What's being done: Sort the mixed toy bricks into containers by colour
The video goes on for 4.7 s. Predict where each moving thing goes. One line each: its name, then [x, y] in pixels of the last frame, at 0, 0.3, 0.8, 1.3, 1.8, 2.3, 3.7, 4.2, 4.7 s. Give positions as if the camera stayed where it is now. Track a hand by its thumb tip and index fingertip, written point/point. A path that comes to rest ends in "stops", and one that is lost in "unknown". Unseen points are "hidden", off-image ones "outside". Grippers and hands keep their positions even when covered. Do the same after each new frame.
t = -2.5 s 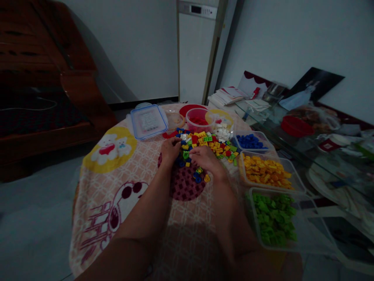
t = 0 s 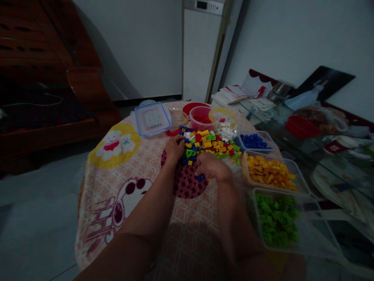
right hand: [197, 174]/[196, 172] [199, 168]/[194, 170] [201, 162]/[197, 162] [243, 139]/[247, 136] [209, 151]/[207, 154] [208, 161]/[205, 162] [247, 143]/[250, 137] [202, 166]/[204, 166] [197, 172]/[195, 170]

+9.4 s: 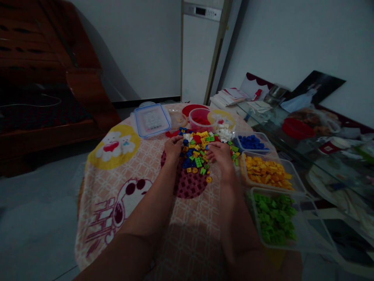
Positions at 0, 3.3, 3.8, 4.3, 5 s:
right hand: [208, 147]/[207, 146] [197, 158]/[194, 160] [193, 165]/[189, 165] [193, 166]/[191, 166] [221, 143]/[221, 143]

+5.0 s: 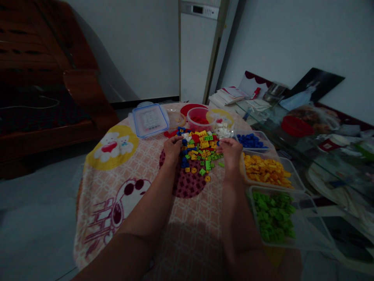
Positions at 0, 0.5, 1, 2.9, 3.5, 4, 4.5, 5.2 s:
right hand: [220, 142]/[220, 142] [236, 142]/[236, 137] [184, 157]/[180, 157] [190, 158]/[187, 160] [189, 164]/[186, 164] [198, 153]/[193, 153] [241, 142]/[242, 136] [184, 155]/[180, 157]

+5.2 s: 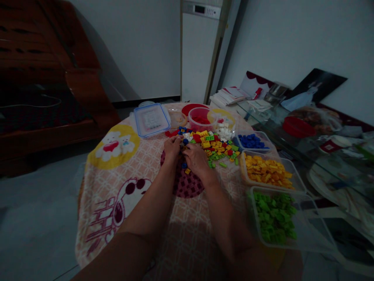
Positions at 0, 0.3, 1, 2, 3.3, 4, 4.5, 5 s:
right hand: [185, 154]/[181, 157] [187, 154]/[185, 157] [188, 155]/[185, 154] [246, 144]/[249, 136] [179, 159]/[177, 160] [184, 156]/[179, 156] [241, 143]/[245, 136] [199, 149]/[195, 151]

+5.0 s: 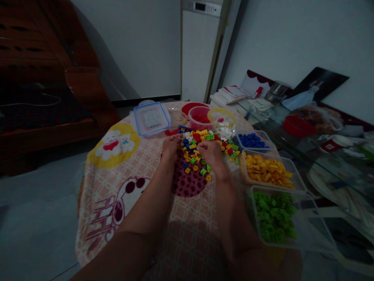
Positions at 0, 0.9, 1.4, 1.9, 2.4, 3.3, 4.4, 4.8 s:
small blue toy brick: [185, 165] [192, 147] [240, 137] hidden hidden hidden hidden hidden
right hand: [199, 148]/[195, 150] [194, 150]/[190, 147] [239, 140]/[241, 134] [196, 151]/[189, 150] [203, 154]/[200, 158] [199, 156]/[197, 156] [209, 143]/[207, 143] [216, 118]/[215, 113]

